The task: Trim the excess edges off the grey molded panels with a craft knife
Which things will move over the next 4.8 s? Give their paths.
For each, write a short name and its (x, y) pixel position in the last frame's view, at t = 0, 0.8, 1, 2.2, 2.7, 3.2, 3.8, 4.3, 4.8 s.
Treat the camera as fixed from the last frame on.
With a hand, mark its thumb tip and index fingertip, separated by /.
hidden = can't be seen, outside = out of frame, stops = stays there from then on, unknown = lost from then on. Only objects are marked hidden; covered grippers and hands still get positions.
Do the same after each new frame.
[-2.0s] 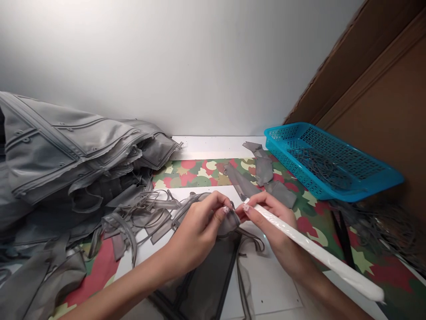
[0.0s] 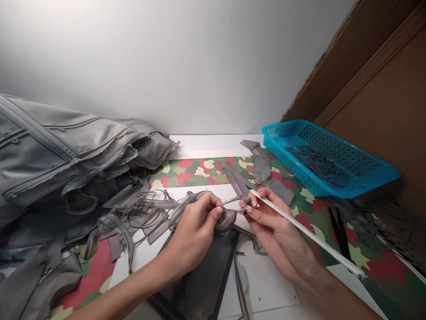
white-handled craft knife: (302, 229) (304, 229) (292, 239) (294, 256) (317, 239) (320, 245) (321, 267) (310, 255) (298, 257)
left hand: (221, 206)/(222, 217) (216, 189)/(209, 195) (216, 190)/(210, 195) (231, 213)/(229, 227) (231, 209)/(224, 225) (230, 212)/(225, 227) (235, 216)/(229, 231) (230, 211)/(227, 225) (229, 220)/(232, 226)
right hand: (248, 207)/(263, 199) (247, 204)/(261, 199) (236, 213)/(249, 209) (238, 217)/(254, 212) (257, 212)/(266, 241) (248, 214)/(257, 242) (248, 215)/(258, 244) (239, 210)/(250, 216) (238, 214)/(250, 216)

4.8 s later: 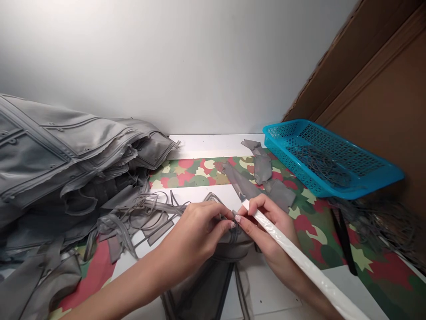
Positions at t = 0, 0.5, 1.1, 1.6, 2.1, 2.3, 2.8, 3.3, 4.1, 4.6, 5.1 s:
white-handled craft knife: (301, 260) (303, 258) (326, 257) (321, 253) (321, 256) (320, 258) (319, 262) (317, 267) (312, 270) (281, 273) (321, 261)
left hand: (231, 221)/(233, 227) (228, 205)/(226, 215) (230, 206)/(230, 214) (227, 210)/(228, 219) (225, 209)/(226, 218) (224, 207)/(225, 218) (224, 209)/(224, 220) (223, 208)/(225, 219) (225, 210)/(226, 220) (230, 217)/(232, 230) (216, 198)/(216, 210)
right hand: (239, 215)/(252, 218) (249, 208)/(265, 215) (259, 219)/(259, 248) (253, 216)/(258, 248) (249, 222)/(255, 252) (249, 221)/(255, 254) (246, 224)/(254, 254) (245, 227)/(252, 256) (244, 224)/(251, 253) (239, 228)/(247, 252) (256, 212)/(261, 240)

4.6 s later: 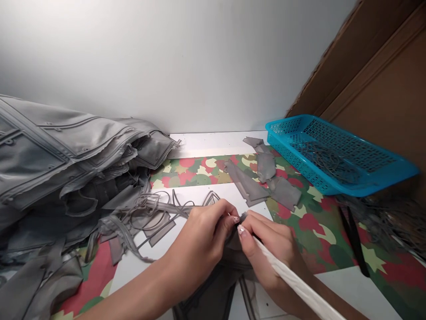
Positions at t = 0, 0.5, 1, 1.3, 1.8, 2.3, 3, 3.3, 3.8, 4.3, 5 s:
white-handled craft knife: (290, 276) (334, 264) (345, 272) (341, 274) (319, 281) (330, 261) (314, 262) (304, 263) (298, 265) (294, 262) (283, 257)
grey molded panel: (216, 276) (213, 267) (214, 268) (214, 270) (227, 279) (219, 268) (221, 268) (218, 264) (210, 256) (209, 261) (210, 258)
left hand: (233, 216)/(236, 230) (218, 197)/(218, 210) (217, 196)/(218, 207) (218, 200)/(220, 211) (228, 224)/(242, 234) (223, 204)/(227, 214) (228, 214)/(236, 222) (225, 202)/(228, 214) (166, 151)/(166, 156) (214, 200)/(220, 181) (202, 206)/(200, 213)
right hand: (243, 229)/(252, 253) (261, 211)/(267, 241) (256, 221)/(265, 251) (253, 219)/(262, 250) (248, 222)/(259, 250) (269, 204)/(270, 227) (246, 212)/(256, 214) (248, 217)/(260, 223) (245, 232)/(256, 239) (245, 226)/(254, 236) (256, 220)/(256, 224)

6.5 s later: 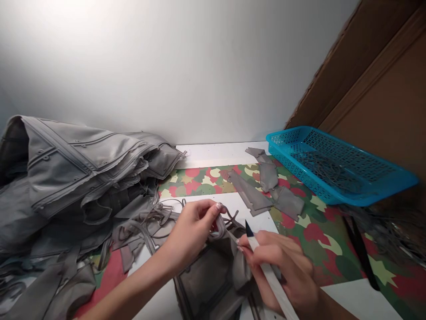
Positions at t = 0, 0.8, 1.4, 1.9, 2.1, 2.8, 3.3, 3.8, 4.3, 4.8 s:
white-handled craft knife: (272, 277) (318, 257) (320, 258) (290, 263) (301, 260) (329, 265) (328, 277) (338, 254) (334, 267) (333, 267)
grey molded panel: (213, 268) (220, 266) (221, 265) (221, 270) (221, 268) (221, 269) (222, 275) (221, 270) (220, 272) (220, 273)
left hand: (223, 203)/(225, 219) (238, 223)/(241, 241) (236, 215)/(239, 228) (238, 219)/(240, 235) (239, 217)/(239, 230) (239, 215)/(242, 232) (240, 219)/(242, 231) (236, 222)/(238, 232) (237, 228)/(244, 236) (237, 228)/(242, 236)
right hand: (250, 254)/(251, 268) (265, 212)/(278, 216) (262, 224)/(271, 222) (244, 236)/(258, 229) (252, 231)/(267, 225) (265, 230)/(271, 261) (246, 231)/(260, 259) (268, 229)/(283, 258) (257, 245)/(274, 271) (255, 239)/(271, 267)

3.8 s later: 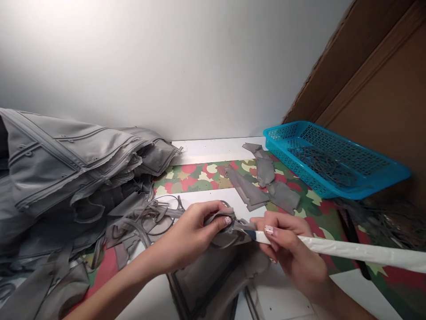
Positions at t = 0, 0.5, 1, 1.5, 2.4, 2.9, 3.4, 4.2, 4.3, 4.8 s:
white-handled craft knife: (333, 248) (328, 260) (328, 261) (312, 281) (385, 204) (336, 211) (322, 243) (308, 248) (308, 253) (294, 266)
grey molded panel: (216, 267) (215, 269) (215, 270) (215, 271) (210, 263) (208, 269) (207, 266) (210, 261) (211, 261) (215, 267)
grey offcut piece: hidden hidden hidden hidden (314, 205) (300, 201) (282, 196) stops
left hand: (232, 218)/(233, 228) (232, 224)/(240, 232) (233, 224)/(237, 232) (231, 223)/(236, 235) (210, 188)/(208, 202) (208, 186)/(208, 199) (220, 202)/(222, 213) (220, 202)/(225, 204) (221, 204)/(225, 206) (218, 219)/(232, 223)
right hand: (263, 225)/(278, 253) (252, 240)/(269, 266) (251, 235)/(266, 262) (241, 236)/(262, 259) (304, 168)/(303, 185) (253, 175)/(251, 182) (247, 210)/(247, 216) (238, 214)/(238, 218) (237, 215)/(237, 220) (232, 222)/(234, 228)

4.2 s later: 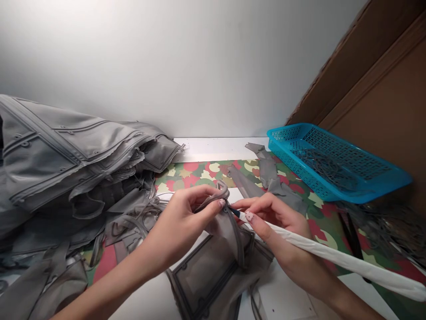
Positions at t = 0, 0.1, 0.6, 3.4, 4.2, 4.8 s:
white-handled craft knife: (323, 252) (323, 257) (306, 270) (423, 191) (247, 240) (266, 259)
grey molded panel: (218, 262) (219, 262) (221, 268) (148, 212) (149, 232) (149, 232)
thin grey molded gasket strip: hidden hidden hidden (246, 168) (241, 254) (217, 221)
left hand: (228, 202)/(232, 203) (229, 204)/(233, 206) (225, 219)/(239, 223) (21, 117)/(25, 125) (207, 216)/(208, 215) (212, 211)/(216, 209)
right hand: (246, 215)/(246, 219) (245, 215)/(245, 220) (239, 223)/(241, 229) (367, 153)/(369, 164) (215, 216)/(218, 222) (220, 219)/(225, 214)

